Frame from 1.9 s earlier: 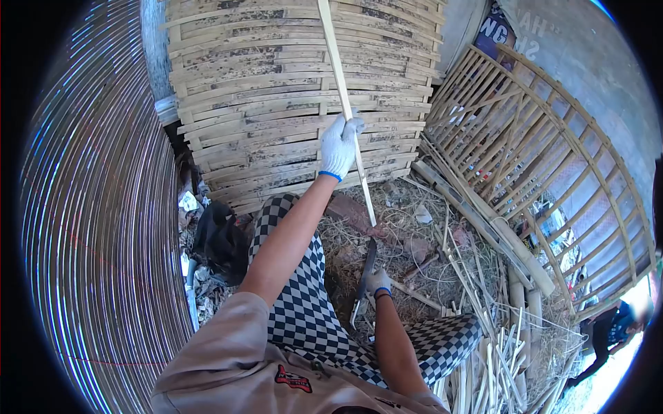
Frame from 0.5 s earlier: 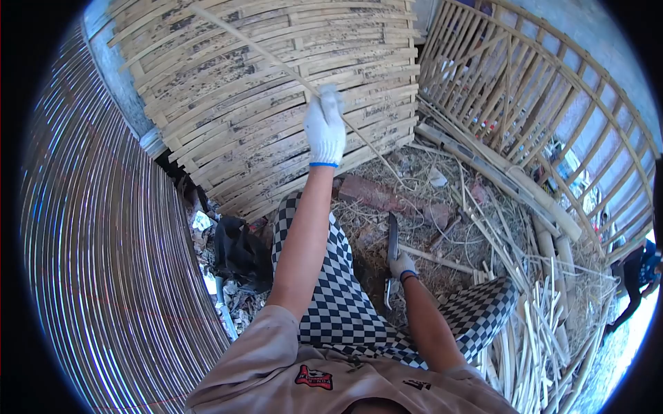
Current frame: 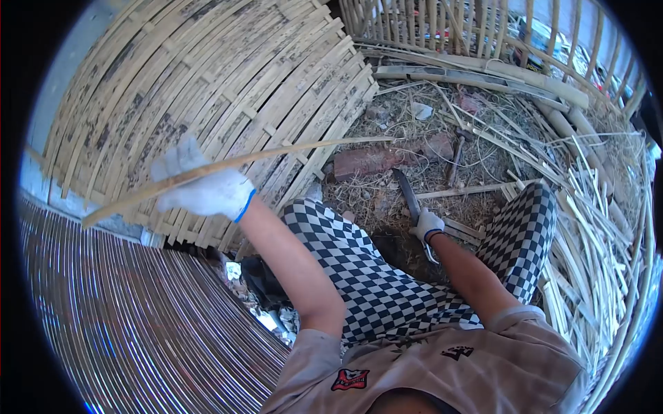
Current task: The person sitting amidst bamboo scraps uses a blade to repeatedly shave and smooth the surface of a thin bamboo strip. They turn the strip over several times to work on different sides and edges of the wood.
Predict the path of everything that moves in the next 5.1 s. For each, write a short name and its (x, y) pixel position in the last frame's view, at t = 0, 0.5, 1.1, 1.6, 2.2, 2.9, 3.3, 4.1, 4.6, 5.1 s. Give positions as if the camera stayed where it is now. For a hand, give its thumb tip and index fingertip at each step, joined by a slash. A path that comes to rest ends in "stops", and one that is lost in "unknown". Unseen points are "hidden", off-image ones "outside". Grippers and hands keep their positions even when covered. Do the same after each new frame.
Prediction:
long thin bamboo strip: (233, 162) (239, 118) outside (298, 9) outside outside outside (288, 8) (247, 25) (250, 46)
machete with metal handle: (414, 210) (416, 207) (420, 207) (420, 199) (431, 56) outside (372, 7) (363, 75) (364, 135) (380, 176)
left hand: (154, 212)/(158, 157) (142, 121)/(152, 97) unknown
right hand: (413, 229)/(424, 214) (422, 222)/(425, 217) (416, 214)/(422, 220) (415, 199)/(420, 209) (437, 68)/(424, 81) outside/(356, 3) (359, 12)/(368, 24) (368, 101)/(378, 103) (369, 151)/(376, 147) (382, 189)/(386, 182)

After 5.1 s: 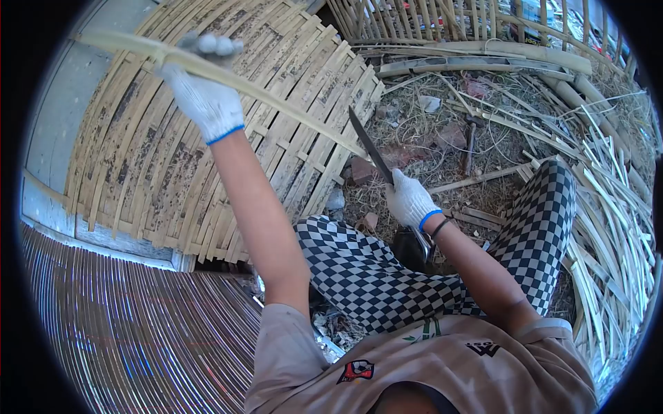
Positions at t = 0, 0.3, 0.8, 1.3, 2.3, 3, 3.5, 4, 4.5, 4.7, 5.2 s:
long thin bamboo strip: (233, 81) (240, 112) (277, 135) (268, 138) (282, 127) (275, 116) (282, 124) (287, 125) (269, 126) (279, 118) (277, 127)
machete with metal handle: (386, 174) (364, 172) (371, 174) (386, 162) (410, 163) (394, 156) (373, 148) (391, 149) (410, 168) (395, 164) (374, 152)
left hand: (151, 60)/(199, 36) (215, 115)/(263, 117) (208, 137)/(255, 140) (171, 151)/(223, 147) (188, 132)/(231, 132) (200, 120)/(241, 112) (198, 127)/(238, 127) (197, 122)/(237, 125) (193, 137)/(230, 123) (202, 119)/(241, 120) (199, 130)/(239, 130)
right hand: (389, 186)/(393, 179) (376, 186)/(379, 179) (379, 189)/(381, 179) (391, 176)/(395, 172) (406, 169)/(410, 168) (396, 167)/(400, 165) (383, 162)/(386, 159) (395, 164)/(397, 160) (407, 173)/(411, 175) (395, 172)/(400, 171) (380, 167)/(383, 163)

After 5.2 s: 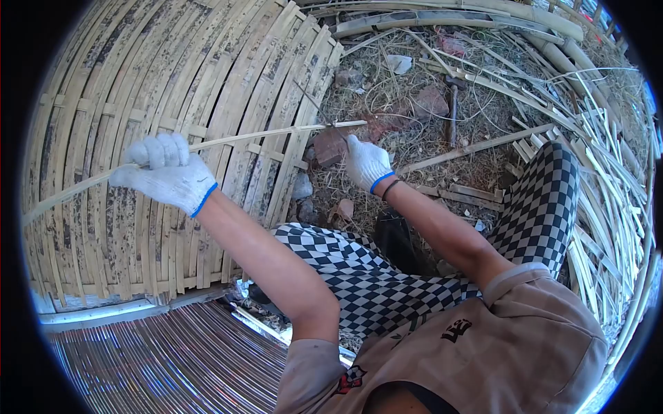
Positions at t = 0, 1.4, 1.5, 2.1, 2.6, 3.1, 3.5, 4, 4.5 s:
long thin bamboo strip: (202, 145) (185, 140) (187, 145) (201, 152) (200, 153) (187, 153) (153, 149) (156, 172) (189, 167)
machete with metal handle: (341, 135) (356, 132) (327, 133) (334, 128) (347, 128) (385, 145) (391, 156) (317, 145) (349, 135)
left hand: (104, 187)/(151, 168) (111, 141)/(143, 143) (106, 155)/(144, 148) (105, 182)/(148, 173) (107, 183)/(148, 176) (110, 178)/(141, 160) (116, 150)/(138, 137) (121, 172)/(152, 176) (121, 193)/(155, 189)
right hand: (351, 152)/(353, 146) (359, 144)/(365, 142) (331, 143)/(338, 141) (337, 137)/(345, 141) (354, 137)/(361, 138) (384, 156)/(390, 156) (388, 164)/(394, 166) (320, 163)/(330, 156) (345, 145)/(352, 144)

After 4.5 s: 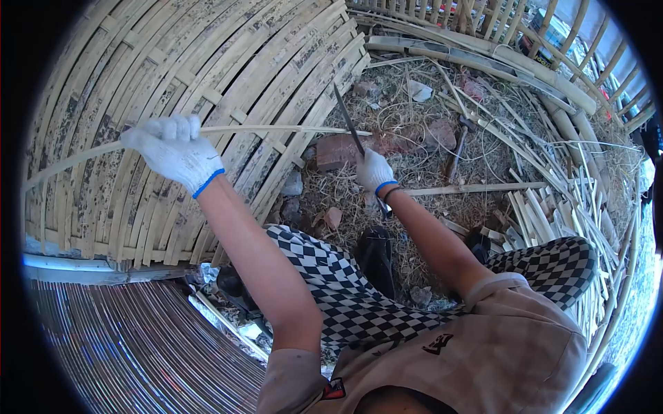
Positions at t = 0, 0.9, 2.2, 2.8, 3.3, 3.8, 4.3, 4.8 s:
long thin bamboo strip: (207, 129) (206, 121) (211, 75) (221, 91) (201, 131) (244, 103) (214, 99) (215, 115)
machete with metal handle: (359, 146) (394, 168) (392, 197) (392, 197) (389, 179) (400, 184) (395, 165) (328, 152)
left hand: (119, 134)/(159, 142) (132, 114)/(164, 120) (158, 95)/(194, 51) (149, 91)/(199, 109) (151, 104)/(200, 134) (231, 68)/(253, 90) (223, 72)/(233, 109) (225, 85)/(249, 115)
right hand: (356, 155)/(361, 156) (389, 172)/(396, 178) (406, 164)/(403, 148) (391, 175)/(389, 164) (386, 183)/(396, 166) (404, 208)/(412, 197) (391, 178)/(395, 181) (346, 184)/(353, 177)

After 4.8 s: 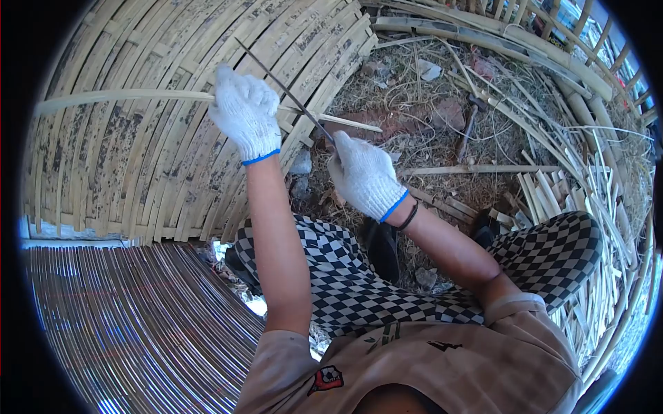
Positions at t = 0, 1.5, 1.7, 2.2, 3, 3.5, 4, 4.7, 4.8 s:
long thin bamboo strip: (207, 97) (241, 100) (234, 101) (240, 96) (221, 94) (225, 83) (259, 22) outside outside
machete with metal handle: (319, 126) (345, 122) (375, 133) (382, 134) (391, 142) (393, 148) (391, 164) (384, 193) (384, 193)
left hand: (215, 71)/(238, 95) (231, 67)/(247, 104) (226, 69)/(241, 104) (222, 68)/(240, 104) (234, 65)/(249, 106) (266, 63)/(277, 84) (315, 58)/(313, 46) (339, 76)/(358, 67) (366, 100)/(377, 90)
right hand: (338, 157)/(345, 150) (355, 152)/(360, 145) (373, 154)/(376, 150) (382, 155)/(384, 147) (389, 156)/(393, 154) (394, 165)/(399, 161) (374, 168)/(385, 119) (403, 195)/(413, 193) (403, 192)/(406, 192)

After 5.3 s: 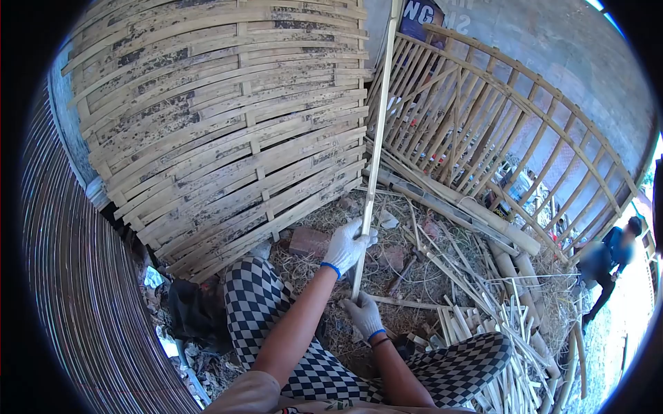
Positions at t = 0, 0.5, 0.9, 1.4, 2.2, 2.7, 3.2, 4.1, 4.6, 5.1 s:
long thin bamboo strip: (378, 145) (367, 152) (354, 161) (360, 156) (344, 160) (349, 162) (353, 152) (358, 252) (322, 230) (319, 228)
left hand: (369, 238)/(371, 223) (365, 225)/(368, 227) (353, 212)/(359, 232) (358, 214)/(364, 224) (352, 213)/(354, 211) (355, 210)/(361, 212) (347, 208)/(345, 210) (297, 252)/(272, 239) (252, 234)/(200, 208) (283, 201)/(319, 227)
right hand: (345, 301)/(346, 300) (339, 302)/(343, 300) (334, 310)/(336, 313) (332, 314)/(337, 317) (341, 314)/(347, 314) (340, 316)/(344, 317) (338, 312)/(342, 302) (423, 266)/(415, 261) (412, 263)/(405, 262) (393, 261)/(381, 263)

